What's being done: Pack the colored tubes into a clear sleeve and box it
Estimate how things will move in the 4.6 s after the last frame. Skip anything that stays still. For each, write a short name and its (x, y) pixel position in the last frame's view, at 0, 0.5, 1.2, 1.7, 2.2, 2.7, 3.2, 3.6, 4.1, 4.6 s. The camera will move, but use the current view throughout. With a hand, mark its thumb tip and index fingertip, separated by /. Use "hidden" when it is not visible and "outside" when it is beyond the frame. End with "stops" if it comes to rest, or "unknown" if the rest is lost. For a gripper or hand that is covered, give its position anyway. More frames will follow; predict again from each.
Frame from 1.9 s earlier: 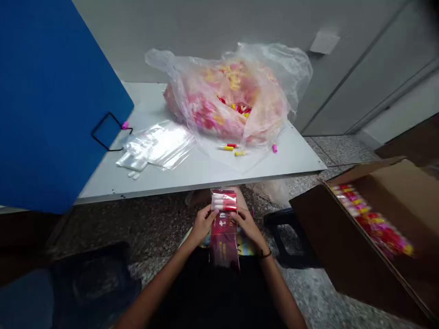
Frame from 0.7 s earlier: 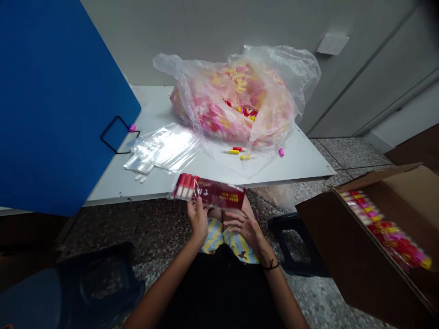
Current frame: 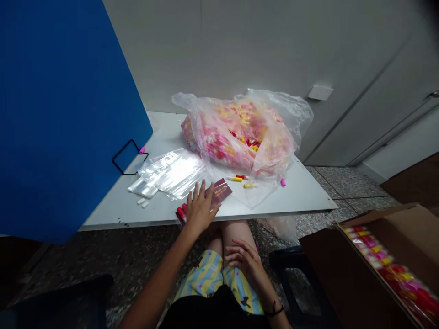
clear sleeve with maroon card and tubes: (204, 200) (203, 204) (201, 212) (202, 213) (219, 219) (236, 232) (246, 237) (247, 238) (244, 239) (243, 239)
red-capped white tube: (243, 176) (243, 176) (243, 176) (243, 176) (243, 176) (252, 174) (286, 194) (277, 193) (261, 203) (264, 214)
yellow-capped white tube: (250, 186) (250, 186) (250, 186) (250, 186) (250, 186) (254, 180) (290, 203) (270, 213) (266, 208) (268, 216)
left hand: (218, 204)/(214, 186) (215, 208)/(212, 192) (210, 214)/(205, 201) (211, 217)/(206, 204) (225, 230)/(216, 209) (242, 247)/(227, 217) (254, 250)/(239, 220) (255, 253)/(240, 222) (253, 252)/(239, 222) (249, 254)/(247, 222)
right hand: (240, 248)/(234, 241) (234, 246)/(227, 243) (246, 235)/(236, 231) (244, 188)/(236, 174) (254, 185)/(247, 176) (247, 180)/(246, 179) (279, 194)/(278, 193) (270, 192)/(269, 198) (251, 203)/(256, 212) (258, 212)/(261, 218)

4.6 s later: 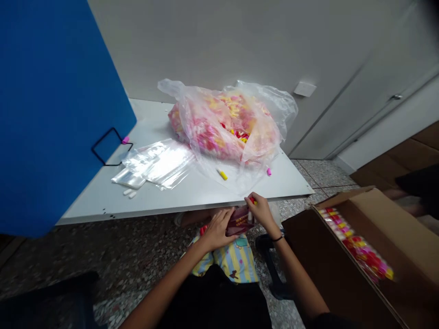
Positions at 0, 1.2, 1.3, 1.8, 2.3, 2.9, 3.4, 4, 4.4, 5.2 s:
clear sleeve with maroon card and tubes: (232, 223) (244, 231) (242, 232) (238, 232) (237, 233) (236, 236) (234, 237) (231, 241) (229, 242) (227, 247)
red-capped white tube: (251, 201) (271, 211) (266, 216) (256, 223) (249, 228) (243, 233) (237, 230) (232, 236) stops
yellow-capped white tube: (254, 202) (276, 211) (271, 212) hidden hidden hidden hidden hidden hidden hidden
left hand: (237, 236)/(236, 208) (247, 244)/(245, 214) (247, 244)/(245, 215) (244, 243)/(241, 215) (243, 243)/(241, 215) (245, 248)/(242, 217) (238, 234)/(241, 218) (219, 253)/(222, 251) (218, 252)/(224, 245) (220, 250)/(228, 244)
right hand: (246, 198)/(249, 204) (265, 204)/(271, 209) (259, 207)/(264, 211) (260, 211)/(259, 214) (256, 218)/(252, 219) (246, 221)/(242, 226) (245, 229)/(239, 225) (246, 229)/(242, 230) (247, 234)/(238, 225) (240, 231)/(234, 227)

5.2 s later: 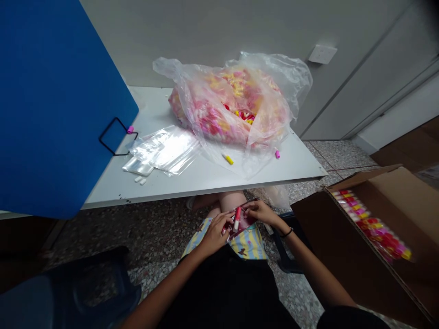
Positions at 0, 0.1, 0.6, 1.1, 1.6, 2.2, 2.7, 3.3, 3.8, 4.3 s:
clear sleeve with maroon card and tubes: (233, 227) (233, 228) (229, 231) (227, 208) (232, 212) (228, 211) (234, 221) (237, 220) (240, 221) (239, 212)
red-capped white tube: (237, 218) (238, 219) (235, 221) (227, 208) (228, 216) (229, 218) (234, 224) (237, 226) (239, 229) (236, 224)
left hand: (226, 229)/(234, 225) (230, 229)/(236, 218) (232, 221)/(235, 206) (223, 196)/(223, 197) (225, 204)/(224, 204) (224, 206)/(220, 201) (233, 213)/(232, 210) (234, 213)/(231, 218) (237, 219)/(237, 221) (237, 214)/(236, 208)
right hand: (246, 212)/(240, 209) (244, 212)/(241, 211) (240, 213)/(237, 215) (240, 216)/(241, 212) (239, 212)/(239, 222) (233, 224)/(236, 218) (239, 219)/(240, 221) (242, 215)/(242, 219) (248, 212)/(246, 217) (250, 241)/(253, 233)

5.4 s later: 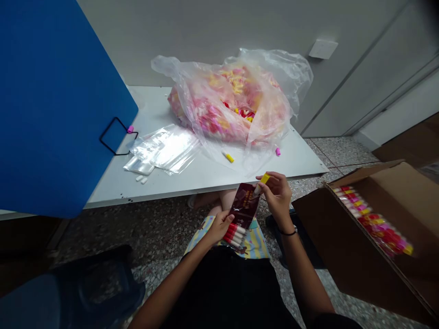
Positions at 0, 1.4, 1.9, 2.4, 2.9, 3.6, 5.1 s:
clear sleeve with maroon card and tubes: (241, 216) (241, 223) (240, 222) (230, 208) (233, 212) stops
yellow-capped white tube: (261, 184) (239, 213) (240, 215) (231, 204) (234, 210) (236, 211) (236, 218)
left hand: (234, 214)/(238, 219) (239, 214)/(242, 207) (236, 225)/(241, 209) (233, 211)/(230, 204) (228, 199)/(227, 204) (231, 206)/(234, 210) (232, 211)/(233, 213)
right hand: (261, 184)/(267, 175) (247, 201)/(242, 199) (248, 198)/(241, 196) (252, 201)/(254, 190) (239, 219)/(239, 203) (244, 211)/(242, 201) (246, 212)/(241, 219)

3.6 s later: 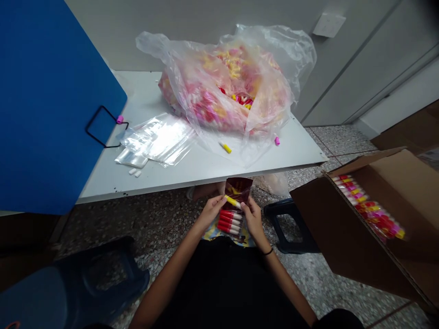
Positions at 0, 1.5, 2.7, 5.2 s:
red-capped white tube: (231, 214) (233, 216) (237, 220) hidden
yellow-capped white tube: (234, 203) (233, 209) (238, 214) hidden
left hand: (228, 198)/(231, 201) (230, 202)/(231, 204) (237, 206)/(236, 200) unknown
right hand: (242, 202)/(240, 192) (244, 204)/(239, 210) (246, 194)/(243, 205) (234, 89)/(235, 90)

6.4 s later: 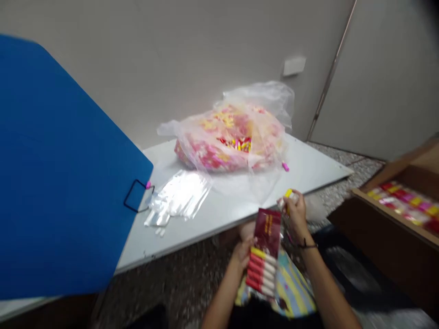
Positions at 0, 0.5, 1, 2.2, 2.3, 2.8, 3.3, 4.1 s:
clear sleeve with maroon card and tubes: (264, 253) (278, 256) (274, 260) (268, 256) (265, 251) (260, 246) (255, 242) (252, 246)
red-capped white tube: (263, 263) (276, 268) (273, 271) (262, 266) (259, 262) hidden hidden hidden
yellow-capped white tube: (263, 256) (277, 261) (275, 263) (265, 261) (262, 256) (251, 256) (248, 255) (245, 255)
handful of yellow-capped white tubes: (289, 196) (297, 206) (283, 221) (284, 221) (283, 218) (275, 225) (267, 223) (268, 225)
left hand: (260, 240)/(265, 233) (277, 237)/(280, 240) (274, 237)/(277, 242) (277, 216)/(286, 221) (274, 212)/(283, 220) (267, 213)/(274, 224) (258, 209)/(269, 211) (266, 223)/(272, 219)
right hand: (284, 197)/(291, 191) (290, 210)/(292, 199) (280, 219)/(278, 214) (281, 223)/(279, 218) (282, 220)/(279, 215) (278, 226)/(270, 224) (266, 224)/(260, 214) (265, 228)/(260, 211)

